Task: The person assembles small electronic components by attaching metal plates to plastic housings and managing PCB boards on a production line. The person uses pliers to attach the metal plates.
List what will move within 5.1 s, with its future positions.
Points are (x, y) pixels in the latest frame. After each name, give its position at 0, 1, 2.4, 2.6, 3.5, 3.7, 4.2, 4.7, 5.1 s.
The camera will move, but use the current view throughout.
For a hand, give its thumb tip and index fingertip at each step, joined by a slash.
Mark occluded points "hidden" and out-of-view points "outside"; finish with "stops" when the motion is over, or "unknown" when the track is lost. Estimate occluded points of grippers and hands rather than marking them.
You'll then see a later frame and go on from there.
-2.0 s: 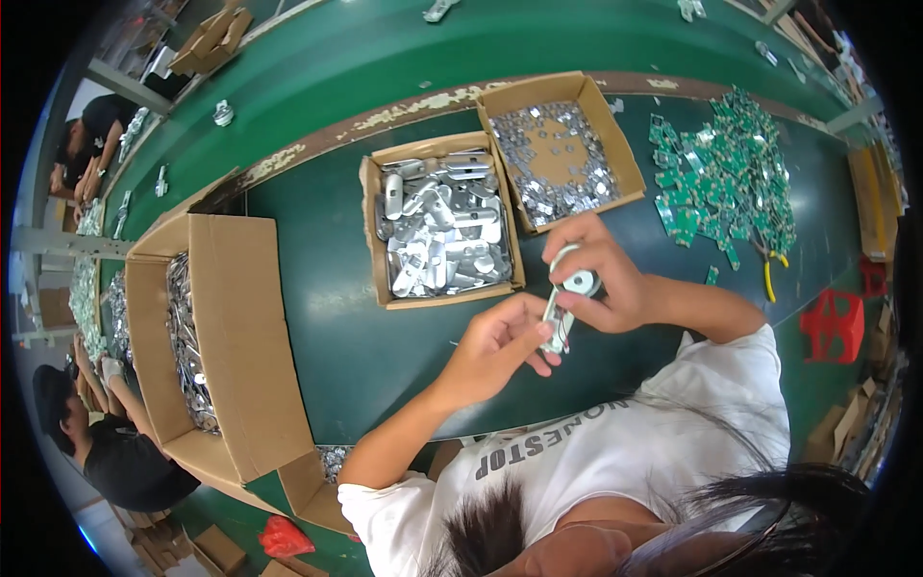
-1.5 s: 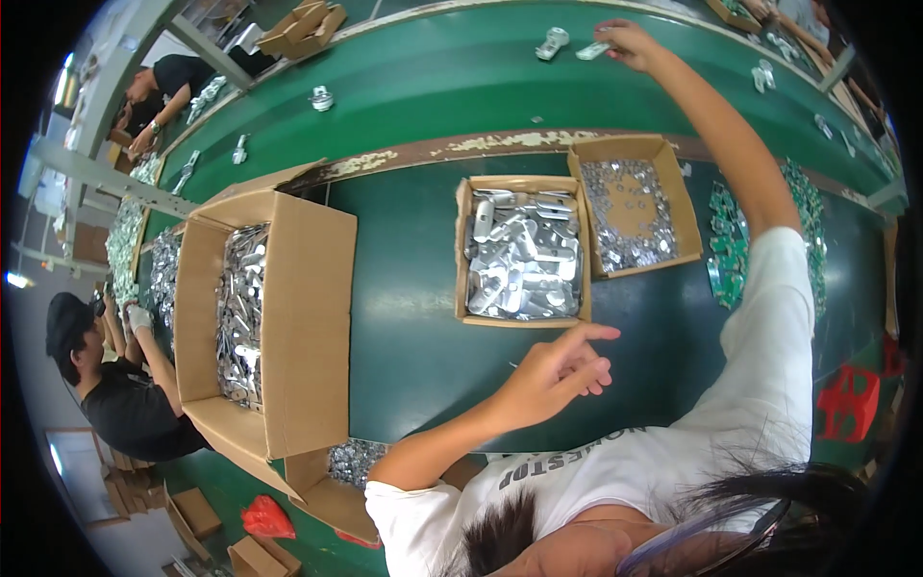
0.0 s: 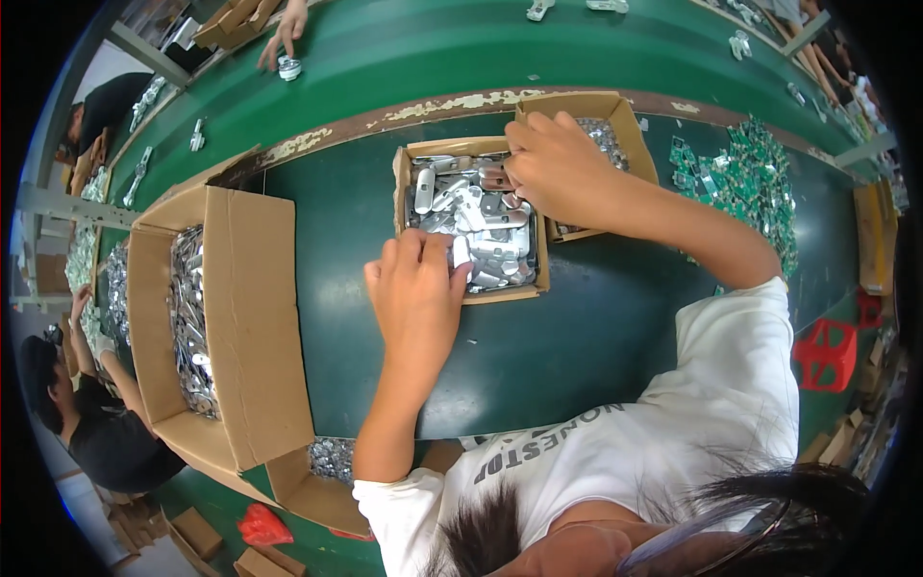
pale green plastic fan housing: (196, 136) (196, 136) (196, 136) (196, 136) (196, 136) (196, 136) (278, 79) (482, 333) (570, 307)
oval silver metal plate: (461, 254) (492, 267) (508, 279) (519, 285) (523, 297) (511, 301) (428, 352) (502, 339) hidden
left hand: (461, 270)/(447, 244) (479, 272)/(481, 267) (504, 286)/(500, 263) (504, 288)/(498, 260) (515, 305)/(513, 274) (497, 312)/(499, 281) (424, 362)/(422, 332) (489, 347)/(493, 314) (543, 338)/(551, 316)
right hand: (524, 184)/(528, 179) (523, 270)/(517, 260) (521, 283)/(522, 270) (535, 284)/(537, 265) (699, 237)/(713, 198) (580, 130)/(572, 96) (296, 108)/(274, 108) (505, 270)/(489, 272) (553, 250)/(553, 260)

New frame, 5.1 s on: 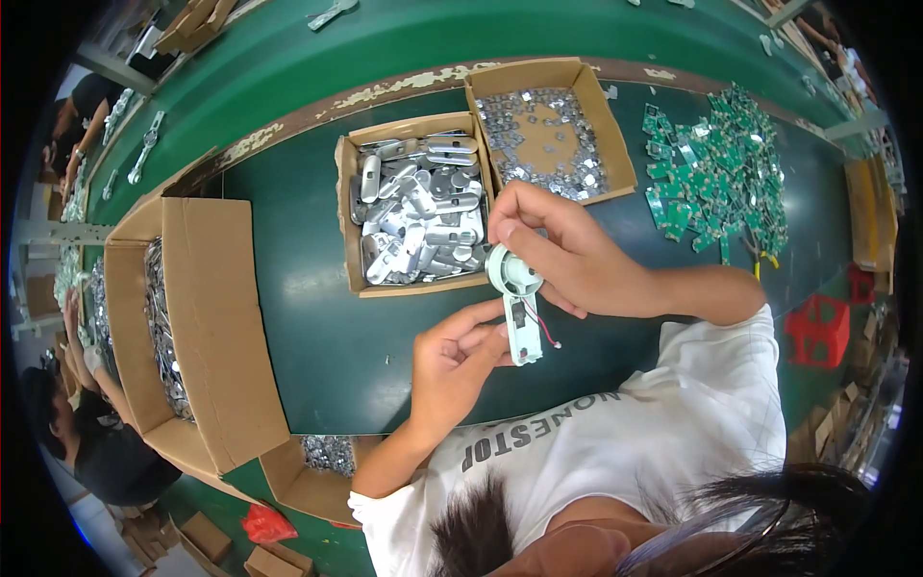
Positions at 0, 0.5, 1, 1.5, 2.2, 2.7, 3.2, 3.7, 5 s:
pale green plastic fan housing: (519, 300) (522, 305) (535, 306) (574, 332) (552, 323) (557, 325) (522, 297) (514, 249) outside
left hand: (504, 328)/(514, 303) (512, 335)/(517, 307) (529, 342)/(532, 318) (560, 389)/(555, 337) (557, 379)/(552, 348) (565, 405)/(559, 388) (539, 356)/(533, 311) (546, 366)/(530, 291) (383, 239)/(368, 244)
right hand: (502, 236)/(505, 245) (494, 235)/(499, 254) (509, 295)/(492, 257) (558, 350)/(523, 294) (550, 347)/(519, 285) (549, 338)/(521, 275) (518, 305)/(480, 250) (504, 218)/(483, 180) (557, 168)/(552, 162)

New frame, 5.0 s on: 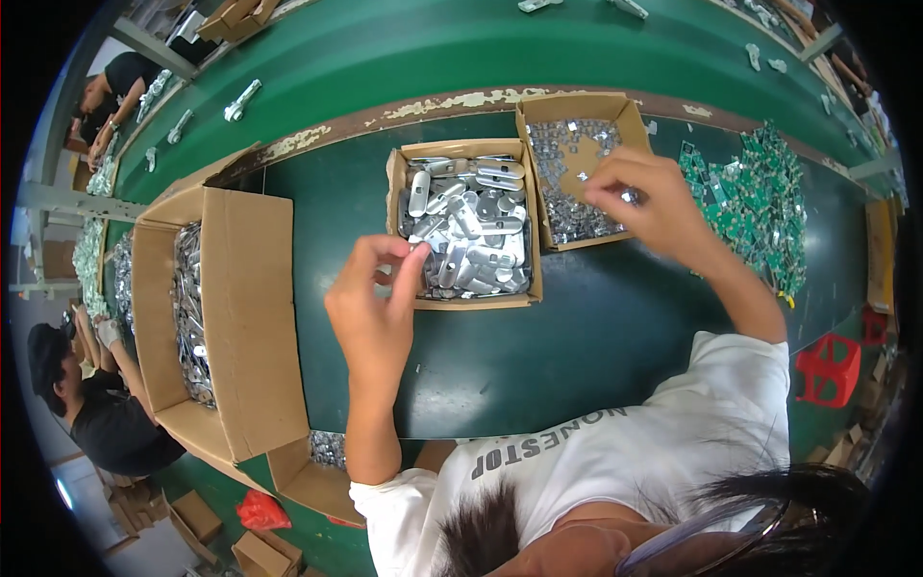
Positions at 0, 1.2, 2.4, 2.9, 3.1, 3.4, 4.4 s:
pale green plastic fan housing: (241, 100) (241, 100) (241, 100) (292, 78) (286, 84) (333, 337) (479, 319)
oval silver metal plate: hidden (513, 286) (509, 293) (414, 357) (423, 360) (462, 359) hidden
left hand: (426, 255)/(411, 259) (504, 297)/(492, 259) (481, 299)/(480, 263) (400, 365)/(393, 336) (405, 365)/(401, 336) (442, 359)/(442, 328) (507, 356)/(482, 300)
right hand: (595, 200)/(591, 194) (527, 294)/(518, 282) (545, 240)/(561, 229) (316, 90)/(283, 94) (276, 85)/(276, 72) (453, 346)/(396, 290) (491, 319)/(458, 280)

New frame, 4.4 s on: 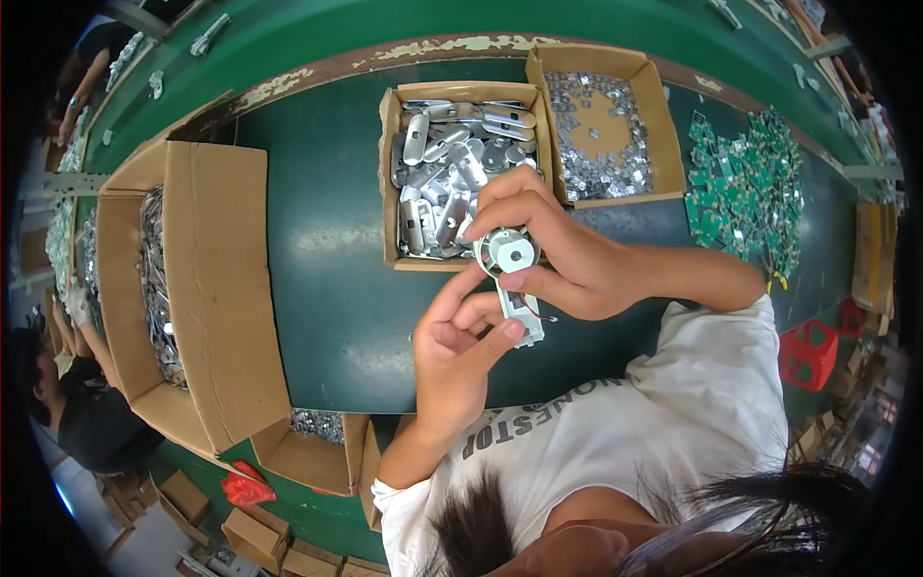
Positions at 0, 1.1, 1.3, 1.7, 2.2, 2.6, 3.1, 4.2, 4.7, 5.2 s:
pale green plastic fan housing: (513, 286) (566, 282) (580, 285) (560, 265) (574, 1) outside outside stops
pale green plastic fan housing: (156, 84) (156, 84) (156, 84) (156, 84) (156, 84) (156, 84) (156, 84) (225, 20) outside (338, 256)
left hand: (516, 324)/(487, 260) (537, 315)/(521, 277) (538, 322)/(521, 277) (528, 308)/(505, 269) (516, 293)/(477, 236) (447, 285)/(452, 262) (263, 39)/(221, 41) (245, 19)/(219, 16) (248, 14)/(242, 0) (362, 287)/(351, 261)
right hand: (503, 283)/(469, 237) (539, 278)/(507, 233) (548, 281)/(524, 234) (541, 287)/(516, 239) outside outside (586, 163)/(583, 143) (525, 232)/(494, 203) (476, 225)/(452, 206) (462, 199)/(459, 194)

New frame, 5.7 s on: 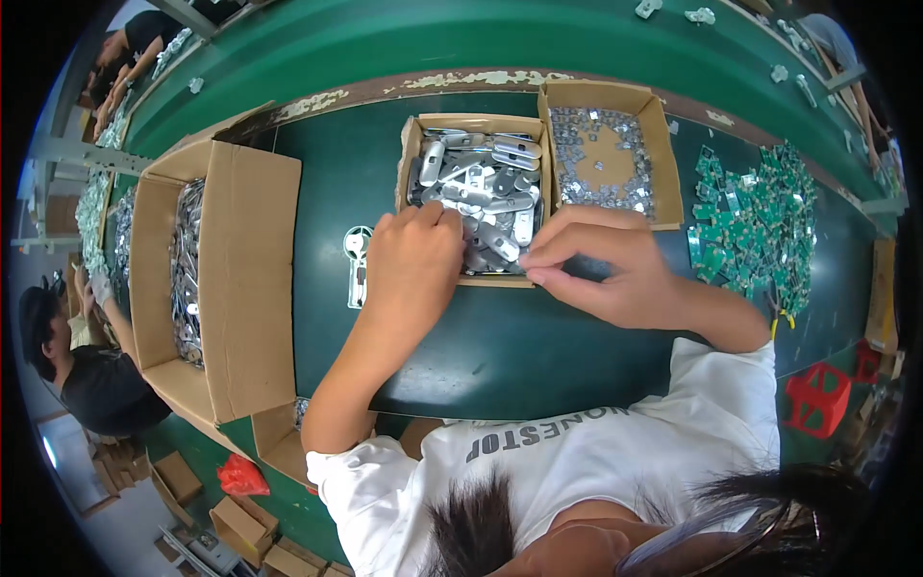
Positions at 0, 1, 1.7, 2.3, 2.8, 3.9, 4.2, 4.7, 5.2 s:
pale green plastic fan housing: (356, 264) (356, 264) (356, 264) (356, 264) (396, 312) (499, 333) (501, 330) (516, 341) (533, 341)
oval silver metal plate: (493, 239) (521, 256) (514, 266) (473, 343) (416, 362) hidden hidden hidden hidden
left hand: (457, 248)/(452, 233) (512, 278)/(520, 240) (523, 285)/(522, 266) (461, 347)/(482, 334) (409, 365)/(426, 348) (474, 352)/(503, 342) (483, 357)/(504, 341) (491, 371)/(513, 355) (516, 380)/(532, 336)
right hand: (541, 276)/(536, 265) (536, 269)/(536, 252) (539, 272)/(533, 263) (462, 236)/(429, 218) (410, 286)/(360, 290) (509, 316)/(448, 327) (507, 313)/(447, 323) (492, 362)/(460, 339) (507, 347)/(486, 335)

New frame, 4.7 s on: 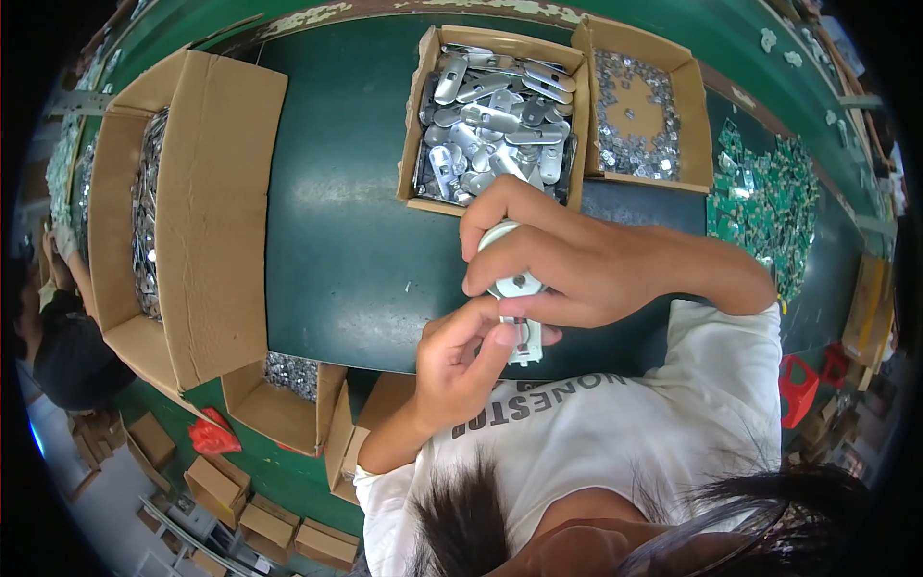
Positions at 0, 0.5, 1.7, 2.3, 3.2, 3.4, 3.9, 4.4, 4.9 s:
pale green plastic fan housing: (516, 293) (530, 294) outside stops
yellow-handled pliers: (773, 301) (773, 301) (773, 301) (773, 301) (770, 298) (775, 324) (819, 284) stops
pile of green circuit boards: (764, 199) (764, 199) (764, 199) (764, 199) (764, 199) (764, 199) (764, 199) (742, 205) (730, 207)
left hand: (507, 328)/(531, 309) (535, 338)/(553, 289) (467, 200)/(478, 159) (489, 202)/(508, 180) (594, 306)/(621, 304) (651, 286)/(685, 267) (787, 224)/(814, 208) (799, 179)/(795, 168) (791, 182)/(788, 167)
right hand: (512, 316)/(481, 288) (529, 300)/(513, 284) (597, 143)/(591, 126) (565, 247)/(571, 237) (753, 322)/(763, 323) (768, 344)/(770, 346) (811, 284)/(822, 288) (800, 201)/(804, 179) (807, 172)/(802, 161)

